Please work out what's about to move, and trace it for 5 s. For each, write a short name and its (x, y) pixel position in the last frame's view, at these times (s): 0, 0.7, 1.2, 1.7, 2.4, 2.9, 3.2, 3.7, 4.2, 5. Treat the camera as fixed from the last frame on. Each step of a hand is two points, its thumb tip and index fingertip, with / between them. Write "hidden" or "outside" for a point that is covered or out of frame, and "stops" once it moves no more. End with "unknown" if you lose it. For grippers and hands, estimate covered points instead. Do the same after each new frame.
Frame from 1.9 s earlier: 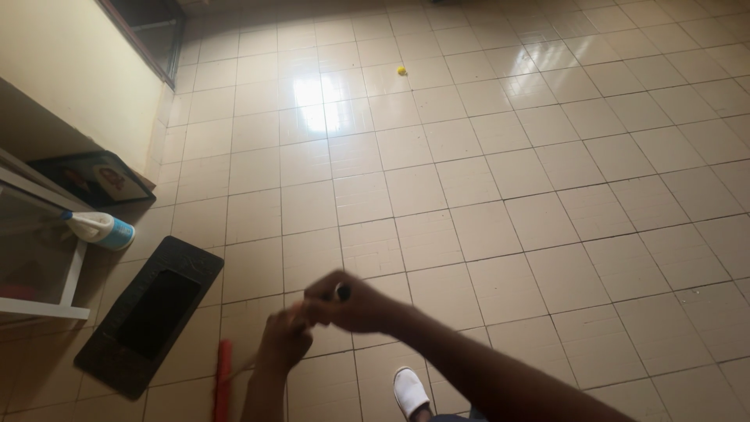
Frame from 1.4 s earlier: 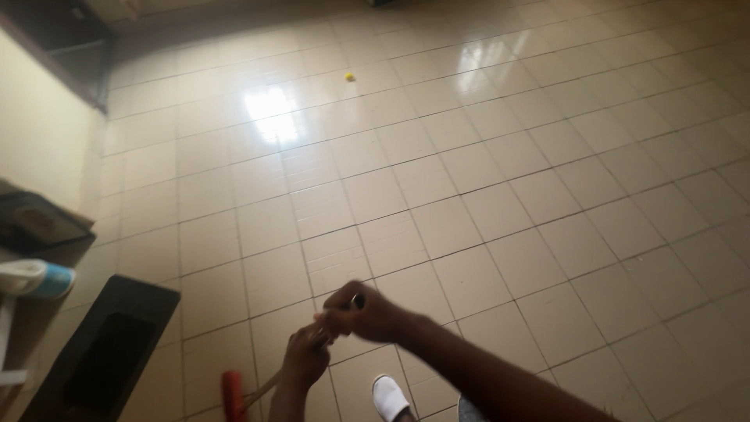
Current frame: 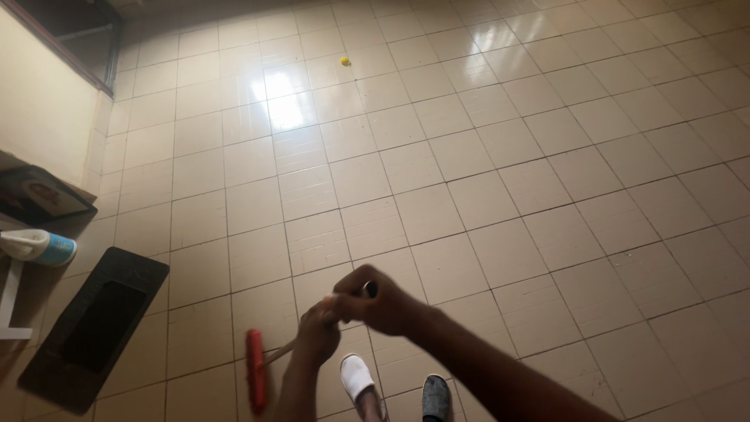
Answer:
red broom with metal handle: (285, 349) (347, 282) outside outside (367, 372) outside (415, 397) (492, 284) (368, 237) (356, 214)
left hand: (329, 317)/(338, 318) (363, 256)/(370, 251) (287, 360)/(289, 354) (281, 383)/(297, 380) (394, 322)/(398, 321) (386, 378)/(384, 378) (424, 365)/(424, 364) (479, 268)/(485, 271) (387, 221)/(382, 208) (378, 209)/(389, 207)
right hand: (332, 301)/(342, 304) (294, 250)/(353, 268) (246, 397)/(278, 413) (252, 406)/(270, 421) (334, 389)/(389, 411) (429, 409)/outside (480, 379)/(505, 405) (517, 245)/(565, 265) (338, 197)/(365, 214) (380, 162)/(394, 173)

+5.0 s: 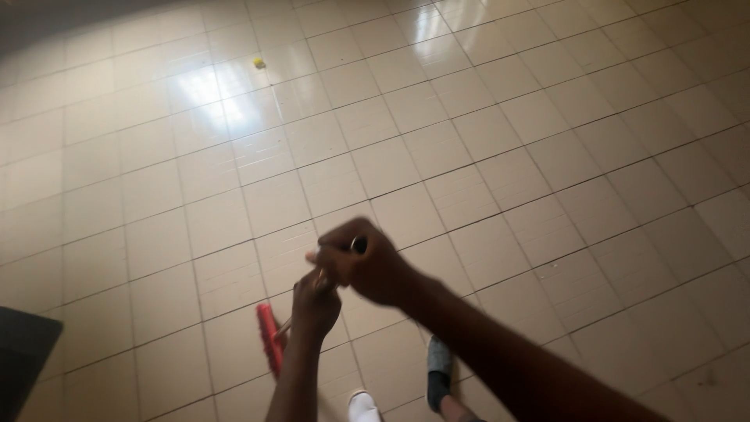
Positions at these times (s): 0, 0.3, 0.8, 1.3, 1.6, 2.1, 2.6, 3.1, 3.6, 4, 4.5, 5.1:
red broom with metal handle: (294, 316) (372, 241) (409, 270) (295, 365) (273, 377) (295, 285) (229, 280) (212, 305) (314, 157) (279, 129) (186, 223) (191, 170)
left hand: (328, 281)/(341, 276) (389, 233)/(391, 226) (420, 237)/(407, 220) (318, 324)/(317, 328) (312, 324)/(319, 321) (322, 274)/(328, 270) (253, 265)/(258, 264) (256, 272)/(264, 276) (329, 160)/(332, 158) (325, 142)/(302, 115) (235, 206)/(246, 201) (238, 165)/(243, 161)
right hand: (313, 262)/(335, 273) (363, 215)/(406, 225) (361, 280)/(430, 277) (334, 350)/(339, 357) (307, 341)/(329, 355) (246, 281)/(284, 297) (154, 277)/(217, 282) (225, 248)/(239, 251) (275, 103)/(310, 107) (193, 68)/(237, 78) (200, 149)/(229, 169) (145, 109)/(175, 114)

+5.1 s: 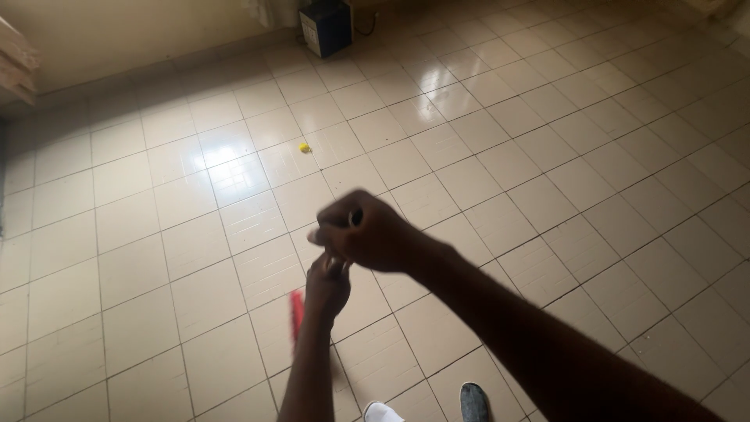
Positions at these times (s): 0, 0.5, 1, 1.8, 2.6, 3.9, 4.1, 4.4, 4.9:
red broom with metal handle: (323, 278) (320, 240) (195, 285) (283, 172) (288, 115) (233, 151) (211, 128) (189, 174) (220, 168)
left hand: (346, 257)/(348, 251) (338, 224)/(339, 214) (253, 260)/(242, 251) (313, 168)/(319, 157) (301, 141)/(305, 129) (262, 160)/(270, 154) (244, 150)/(254, 141) (233, 170)/(241, 165) (254, 158)/(258, 162)
right hand: (317, 235)/(352, 242) (252, 214)/(295, 219) (243, 222)/(248, 237) (300, 107)/(311, 119) (242, 52)/(278, 70) (201, 105)/(228, 113) (157, 66)/(178, 83) (202, 98)/(215, 113) (225, 107)/(241, 120)

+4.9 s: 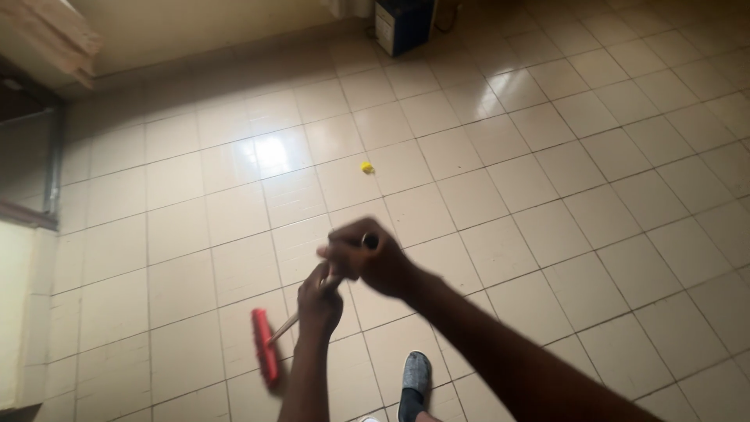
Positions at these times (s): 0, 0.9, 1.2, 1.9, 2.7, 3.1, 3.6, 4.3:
red broom with metal handle: (299, 315) (253, 253) (250, 259) (260, 155) (291, 170) (356, 94) (288, 147) (360, 97)
left hand: (334, 270)/(336, 269) (322, 234)/(313, 221) (308, 255)/(304, 243) (304, 149)/(315, 141) (336, 170)/(344, 159) (377, 112)/(389, 106) (323, 143)/(333, 139) (381, 110)/(392, 104)
right hand: (321, 253)/(342, 271) (322, 189)/(321, 209) (303, 229)/(298, 243) (261, 88)/(271, 104) (330, 113)/(338, 125) (342, 24)/(359, 36) (310, 78)/(323, 90) (355, 26)/(372, 39)

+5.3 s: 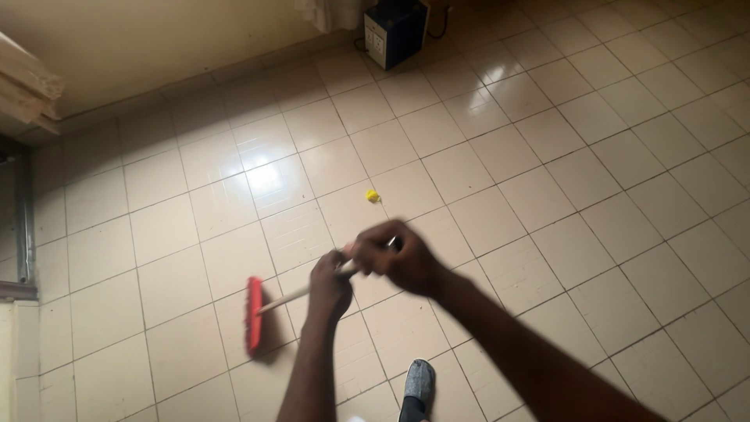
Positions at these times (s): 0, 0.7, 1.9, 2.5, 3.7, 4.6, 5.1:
red broom with metal handle: (304, 292) (253, 195) (138, 155) (146, 134) (124, 30) (92, 145) (183, 122)
left hand: (343, 271)/(346, 261) (298, 176)/(316, 192) (204, 152)/(220, 148) (208, 140)/(208, 137) (178, 51)/(189, 53) (162, 164)/(169, 164) (250, 132)/(259, 132)
right hand: (354, 247)/(363, 271) (223, 138)/(256, 174) (81, 88)/(111, 121) (153, 84)/(173, 106) outside (104, 105)/(106, 122) (190, 56)/(188, 73)

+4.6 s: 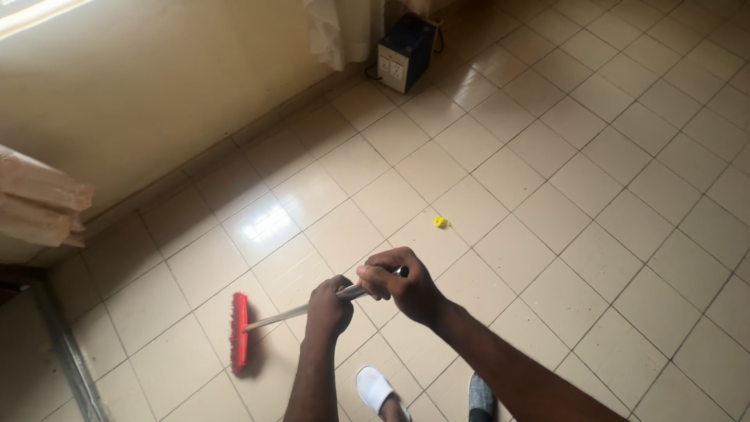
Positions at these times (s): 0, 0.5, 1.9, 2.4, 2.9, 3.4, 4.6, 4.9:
red broom with metal handle: (300, 311) (461, 258) (319, 347) (294, 295) (269, 183) (297, 128) (183, 41) (214, 29)
left hand: (344, 292)/(350, 290) (479, 234)/(488, 230) (353, 311)/(351, 311) (346, 259)/(351, 246) (284, 185)/(295, 173) (319, 134)/(331, 130) (220, 71)/(222, 67) (246, 62)/(256, 56)
right hand: (363, 268)/(374, 291) (556, 194)/(570, 220) (385, 322)/(396, 339) (336, 216)/(375, 235) (267, 113)/(281, 130) (307, 60)/(324, 75) (187, 14)/(192, 27) (223, 2)/(223, 13)

